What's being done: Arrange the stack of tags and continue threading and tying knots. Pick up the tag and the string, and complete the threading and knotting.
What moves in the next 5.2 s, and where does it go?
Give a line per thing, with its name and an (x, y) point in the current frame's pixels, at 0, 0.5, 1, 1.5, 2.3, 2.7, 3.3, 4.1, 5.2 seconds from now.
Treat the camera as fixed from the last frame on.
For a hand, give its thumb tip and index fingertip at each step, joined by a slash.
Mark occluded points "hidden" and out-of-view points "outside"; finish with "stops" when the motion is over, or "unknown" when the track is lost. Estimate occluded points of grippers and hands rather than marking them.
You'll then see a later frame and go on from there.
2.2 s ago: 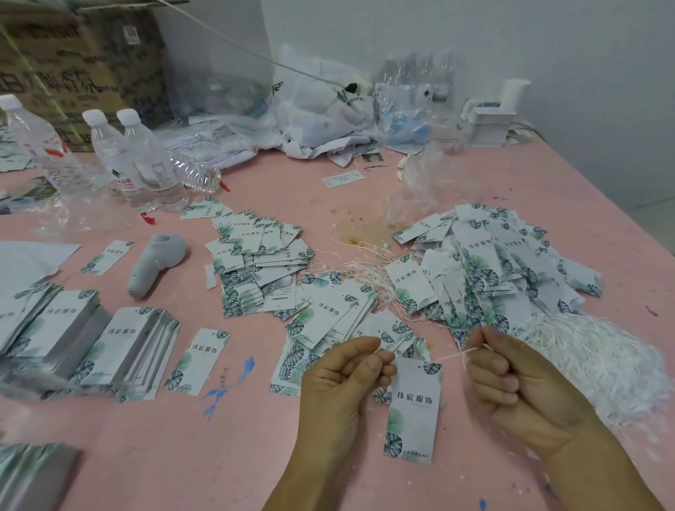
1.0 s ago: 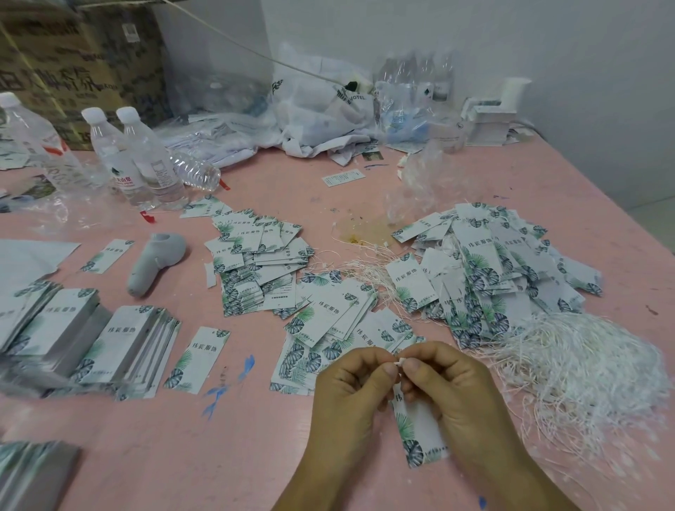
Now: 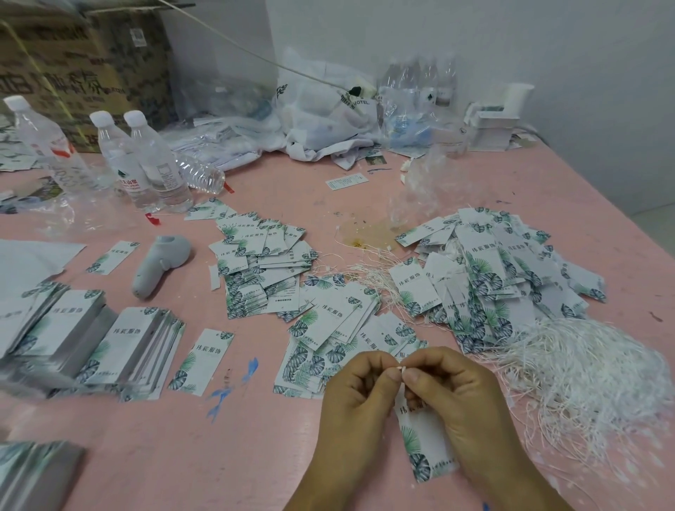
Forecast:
leaf-print paper tag: (425, 437) (421, 441) (419, 441) (418, 442) (427, 442) (420, 427) (398, 389) (486, 251) (485, 247)
white tag string: (402, 371) (402, 368) (401, 368) (398, 372) (405, 375) (397, 355) (332, 341) hidden hidden
leaf-print paper tag: hidden hidden hidden hidden hidden hidden hidden (406, 374) (400, 359)
left hand: (400, 370)/(406, 375) (394, 372)/(406, 381) (393, 371)/(406, 382) (395, 374)/(401, 378) (410, 381)/(412, 391) (396, 365)/(391, 369) (322, 335)/(317, 328) (360, 362)/(372, 360) (358, 365)/(369, 360)
right hand: (394, 381)/(400, 369) (408, 374)/(399, 368) (405, 371)/(398, 367) (400, 372)/(399, 369) (408, 381)/(404, 381) (411, 383)/(400, 344) (400, 398)/(391, 379) (478, 258)/(482, 227) (409, 360)/(400, 357)

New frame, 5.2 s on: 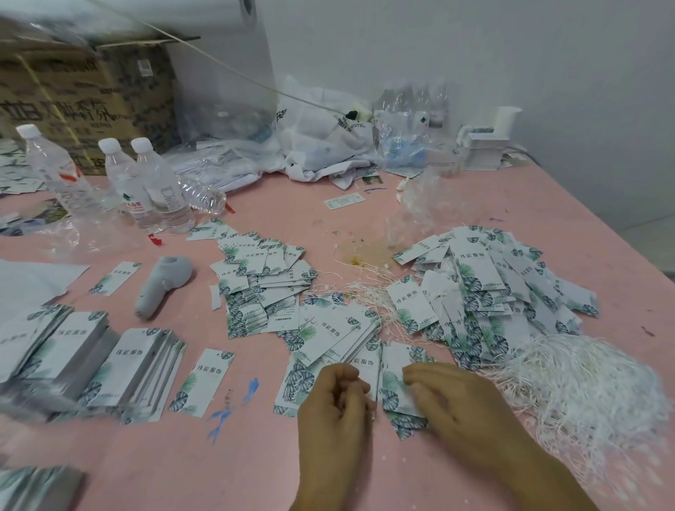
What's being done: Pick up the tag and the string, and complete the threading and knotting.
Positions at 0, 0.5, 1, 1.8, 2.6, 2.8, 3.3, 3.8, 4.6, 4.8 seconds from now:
leaf-print paper tag: (399, 377) (385, 371) (370, 416) (378, 412) hidden hidden hidden hidden hidden (369, 389)
leaf-print paper tag: hidden hidden hidden (402, 340) (373, 405) (375, 415) (372, 420) (374, 421) (387, 418) (398, 417)
white tag string: hidden hidden hidden hidden hidden hidden (464, 369) (520, 360) (404, 372) (404, 373)
left hand: (357, 384)/(368, 379) (389, 372)/(404, 378) (373, 409)/(404, 392) (389, 388)/(417, 389) (367, 374)/(420, 390) (362, 369)/(405, 375) (371, 372)/(387, 361) (373, 374)/(390, 362) (389, 390)/(398, 372) (396, 391)/(393, 362)
right hand: (407, 378)/(398, 375) (421, 370)/(399, 364) (365, 336)/(353, 315) (427, 339)/(406, 335) (385, 429)/(369, 408) (383, 447)/(365, 414) (459, 365)/(466, 381) (513, 319)/(508, 328) (401, 376)/(402, 389) (403, 376)/(406, 389)

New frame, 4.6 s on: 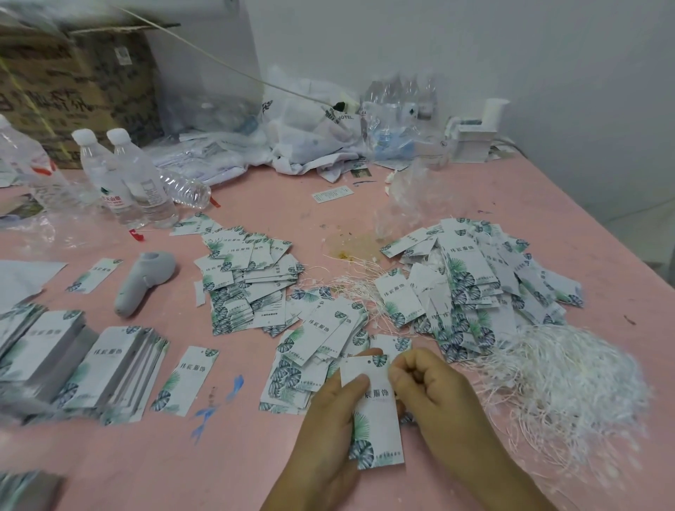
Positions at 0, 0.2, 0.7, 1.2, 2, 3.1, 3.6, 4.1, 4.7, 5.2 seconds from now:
leaf-print paper tag: hidden (355, 384) (349, 390) (353, 391) (351, 400) (304, 366) (344, 399) (341, 398) (356, 409) (356, 407)
leaf-print paper tag: (373, 412) (383, 412) (381, 409) (385, 409) (386, 426) (370, 393) (395, 384) (383, 379) hidden hidden
white tag string: (389, 366) (390, 367) (386, 374) (386, 374) (387, 373) (370, 370) (374, 377) (371, 369) (376, 390) (377, 384)
left hand: (374, 384)/(385, 366) (381, 385)/(379, 356) (384, 392)/(374, 353) (391, 396)/(382, 360) (384, 389)/(382, 358) (348, 362)/(336, 340) (370, 375)/(362, 351) (374, 379)/(363, 353) (392, 396)/(381, 362) (378, 388)/(375, 365)
right hand: (386, 370)/(387, 383) (389, 370)/(392, 383) (384, 375)/(389, 389) (384, 376)/(386, 390) (384, 375)/(386, 372) (432, 364)/(421, 358) (425, 362)/(405, 353) (419, 370)/(396, 356) (384, 380)/(379, 378) (386, 374)/(383, 379)

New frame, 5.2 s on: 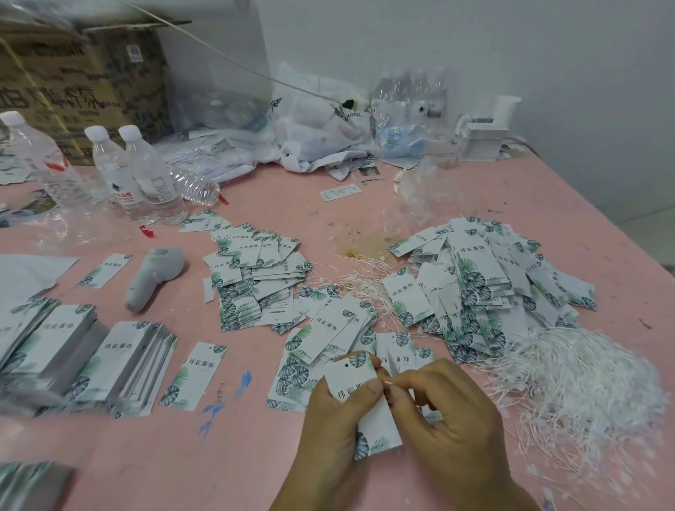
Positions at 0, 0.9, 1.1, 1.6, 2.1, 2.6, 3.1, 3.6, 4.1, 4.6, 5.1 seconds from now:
leaf-print paper tag: (365, 407) (392, 398) (393, 411) (392, 420) (358, 411) (356, 393) (417, 414) (385, 437) (385, 424) (390, 424) (393, 428)
white tag string: (386, 384) (401, 379) (399, 381) (391, 386) (361, 387) (374, 380) (420, 372) (406, 384) (396, 386) stops
left hand: (387, 388)/(384, 364) (397, 399)/(406, 377) (375, 381)/(397, 384) (391, 380)/(391, 389) (325, 350)/(335, 357) (304, 348)/(309, 352) (404, 390)/(404, 381) (394, 393)/(404, 390) (392, 390)/(396, 393) (393, 396)/(395, 397) (399, 394)/(404, 395)
right hand: (396, 373)/(392, 378) (408, 377)/(404, 386) (403, 381)/(402, 387) (398, 386)/(393, 390) (436, 368)/(416, 352) (448, 390)/(426, 379) (455, 354)/(437, 341) (409, 377)/(401, 372) (398, 387)/(393, 375) (396, 389)/(391, 375) (396, 391)/(388, 380)

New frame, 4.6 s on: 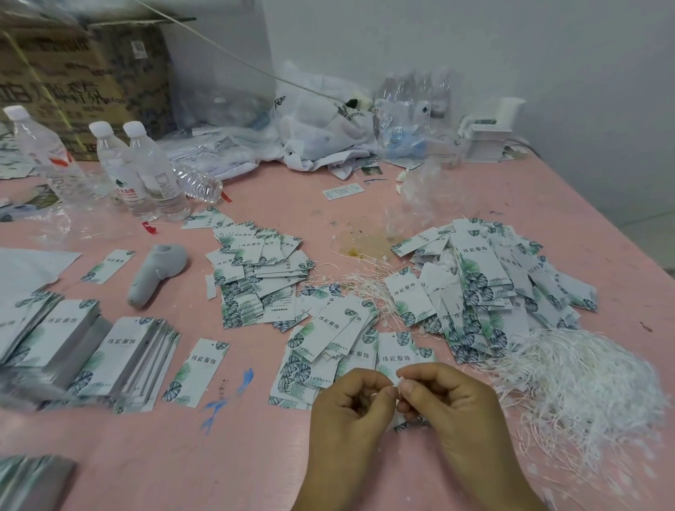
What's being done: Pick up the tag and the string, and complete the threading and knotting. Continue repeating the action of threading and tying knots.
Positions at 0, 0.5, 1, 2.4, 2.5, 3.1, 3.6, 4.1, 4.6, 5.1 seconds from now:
leaf-print paper tag: (393, 421) (396, 426) (393, 427) (403, 385) (403, 382) (443, 348) (486, 260) stops
white tag string: (398, 386) (399, 385) (394, 386) (351, 362) (375, 373) hidden hidden hidden hidden hidden
leaf-print paper tag: hidden hidden hidden (321, 333) (321, 333) (321, 333) (321, 333) (314, 340) (361, 344) (349, 394)
left hand: (396, 395)/(397, 395) (402, 392)/(407, 394) (394, 393)/(403, 394) (348, 361)/(345, 362) (375, 378)/(373, 376) (387, 385)/(398, 375) (365, 372)/(386, 375) (311, 369)/(313, 356) (351, 351)/(389, 378) (349, 359)/(361, 343)
right hand: (398, 388)/(394, 373) (398, 389)/(390, 379) (396, 392)/(384, 378) (397, 382)/(380, 363) (395, 380)/(384, 359) (443, 357)/(438, 335) (486, 280)/(488, 249) (315, 367)/(318, 323) (396, 348)/(374, 332) (406, 402)/(399, 343)

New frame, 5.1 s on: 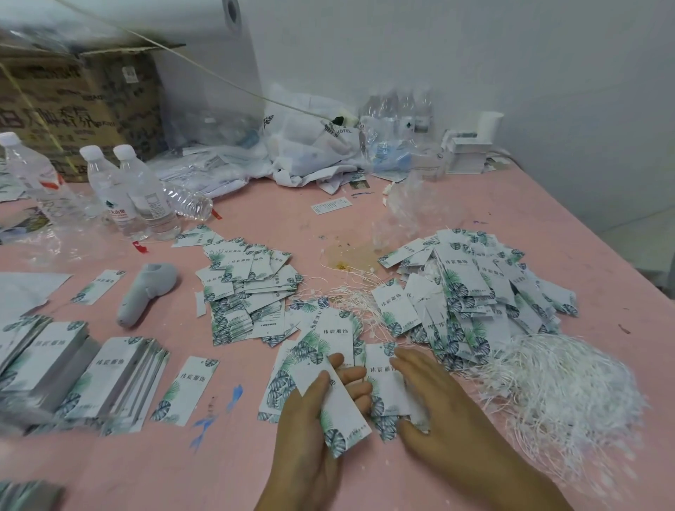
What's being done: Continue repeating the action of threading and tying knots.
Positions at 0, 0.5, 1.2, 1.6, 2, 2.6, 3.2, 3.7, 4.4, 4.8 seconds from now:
leaf-print paper tag: (332, 407) (333, 410) (336, 402) (342, 403) (345, 410) (352, 415) (356, 421) (366, 433) (383, 425) (387, 426)
leaf-print paper tag: (387, 379) (395, 366) (380, 370) (375, 376) (358, 397) hidden hidden hidden hidden (354, 396)
white tag string: hidden hidden hidden hidden hidden (459, 424) (477, 432) (446, 384) (410, 379) (404, 379)
left hand: (335, 371)/(347, 355) (317, 365)/(348, 360) (324, 366)/(348, 363) (329, 370)/(340, 352) (335, 375)/(361, 366) (344, 374)/(348, 352) (352, 376)/(359, 361) (364, 382)/(375, 370) (386, 393)/(397, 378) (396, 404)/(384, 371)
right hand: (392, 412)/(383, 353) (429, 371)/(413, 364) (412, 379)/(408, 358) (385, 404)/(387, 377) (367, 428)/(363, 401) (458, 427)/(456, 423) (458, 405)/(465, 425) (432, 397)/(429, 379) (416, 379)/(410, 381) (408, 379)/(404, 380)

